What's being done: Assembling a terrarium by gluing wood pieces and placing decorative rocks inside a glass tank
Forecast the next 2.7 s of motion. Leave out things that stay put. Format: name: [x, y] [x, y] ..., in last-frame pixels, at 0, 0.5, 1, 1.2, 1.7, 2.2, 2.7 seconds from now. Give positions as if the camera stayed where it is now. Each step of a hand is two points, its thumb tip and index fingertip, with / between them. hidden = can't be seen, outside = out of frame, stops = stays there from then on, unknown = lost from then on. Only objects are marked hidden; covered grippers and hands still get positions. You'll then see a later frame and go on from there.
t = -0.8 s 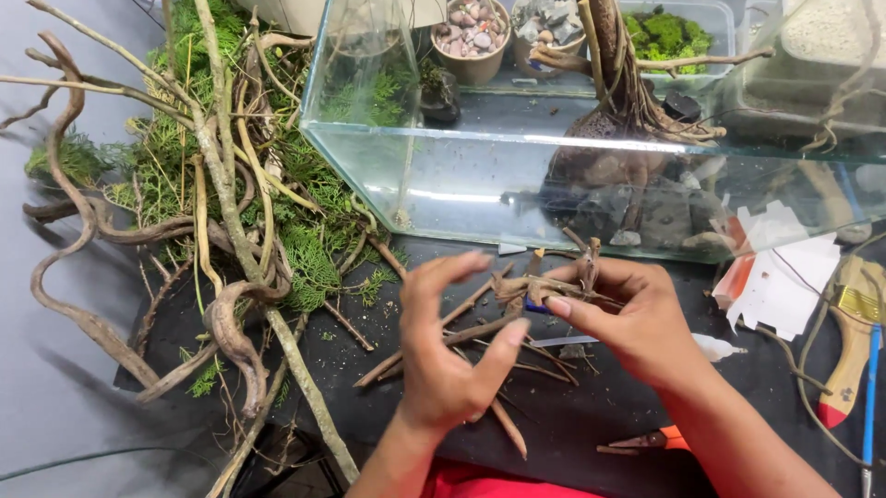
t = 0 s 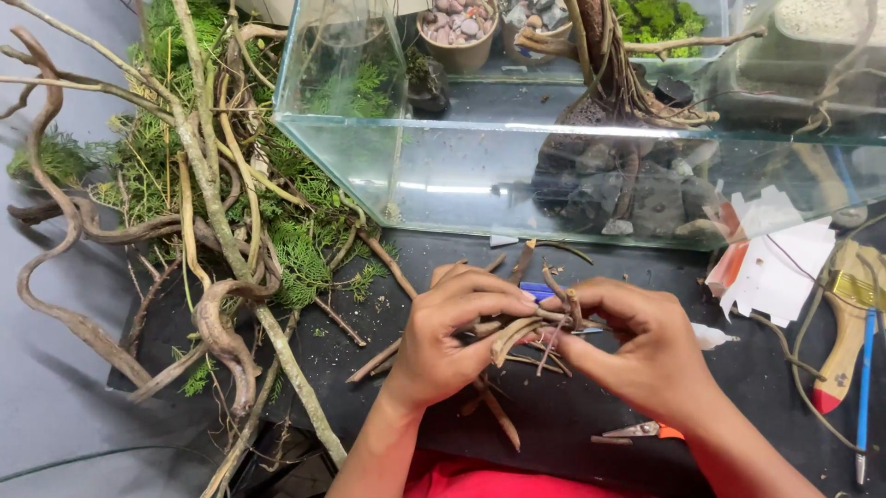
small branched wood piece: [543, 318] [546, 330] [552, 356] [552, 353] [540, 316] [533, 306] [535, 307]
left hand: [527, 330]/[531, 309] [531, 345]/[527, 319] [526, 366]/[496, 357] [531, 364]/[513, 347] [527, 326]/[519, 308] [527, 317]/[522, 303] [533, 321]/[528, 295]
right hand: [545, 338]/[546, 306] [546, 354]/[546, 320] [551, 364]/[553, 335] [551, 361]/[555, 333] [565, 332]/[564, 287] [564, 323]/[556, 297] [559, 324]/[556, 305]

